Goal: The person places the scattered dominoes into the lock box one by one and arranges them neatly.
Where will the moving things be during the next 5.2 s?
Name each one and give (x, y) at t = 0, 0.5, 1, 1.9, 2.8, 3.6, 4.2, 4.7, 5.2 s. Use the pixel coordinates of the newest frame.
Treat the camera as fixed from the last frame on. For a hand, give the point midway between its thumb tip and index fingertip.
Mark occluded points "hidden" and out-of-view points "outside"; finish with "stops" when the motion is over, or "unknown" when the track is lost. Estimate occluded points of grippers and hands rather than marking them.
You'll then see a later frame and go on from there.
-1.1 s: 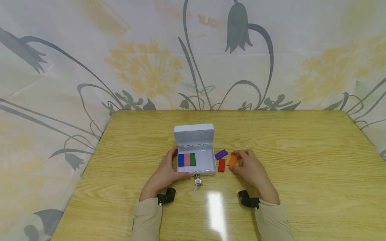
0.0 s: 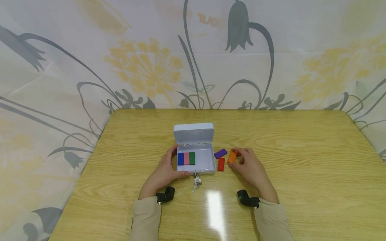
orange domino: (232, 157) (232, 155) (230, 153) (215, 153) (210, 153) (202, 155) (198, 156) stops
right hand: (232, 156) (230, 155) (230, 152) (215, 153) (210, 153) (202, 155) (198, 157) stops

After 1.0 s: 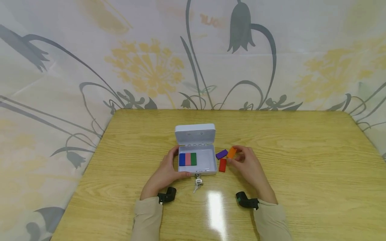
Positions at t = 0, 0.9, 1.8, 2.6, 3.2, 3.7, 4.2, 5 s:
orange domino: (232, 153) (217, 153) (211, 153) (204, 155) (199, 157) stops
right hand: (231, 152) (217, 154) (211, 154) (204, 156) (199, 158) stops

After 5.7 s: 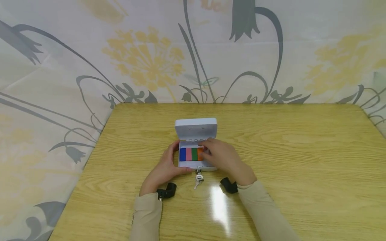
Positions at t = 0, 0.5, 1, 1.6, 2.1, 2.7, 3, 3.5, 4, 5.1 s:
right hand: (201, 150) (207, 146) (217, 143) (225, 141) (229, 143) (228, 145) (226, 146) (225, 148) (230, 145) (227, 144)

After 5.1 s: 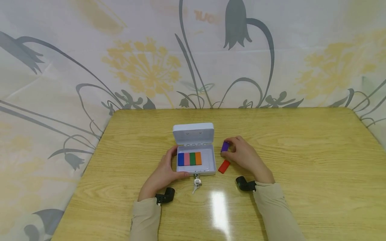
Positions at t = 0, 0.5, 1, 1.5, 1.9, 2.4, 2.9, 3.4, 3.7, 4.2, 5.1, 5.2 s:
purple domino: (225, 147) (220, 148) (217, 146) (213, 148) (212, 151) (208, 153) (206, 153) (204, 155) stops
right hand: (224, 147) (220, 148) (217, 147) (213, 149) (212, 151) (208, 153) (206, 154) (204, 155) stops

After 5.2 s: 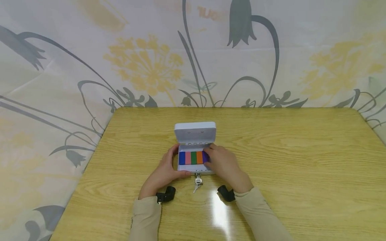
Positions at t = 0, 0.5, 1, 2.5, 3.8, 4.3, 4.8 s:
red domino: (224, 168) (224, 168) (224, 168) (224, 168) (227, 162) (225, 160) (223, 157)
right hand: (206, 157) (204, 156) (207, 152) (225, 158) (224, 161) (222, 159) (222, 157)

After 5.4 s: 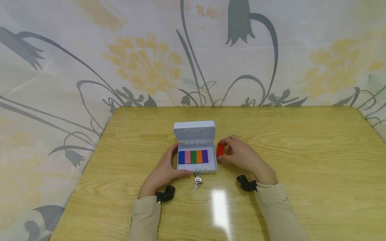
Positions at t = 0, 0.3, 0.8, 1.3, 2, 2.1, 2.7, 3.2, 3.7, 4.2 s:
red domino: (220, 150) (220, 149) (219, 148) (215, 150) (213, 151) (212, 151) (212, 152) (211, 154) stops
right hand: (220, 152) (220, 150) (218, 150) (215, 151) (212, 152) stops

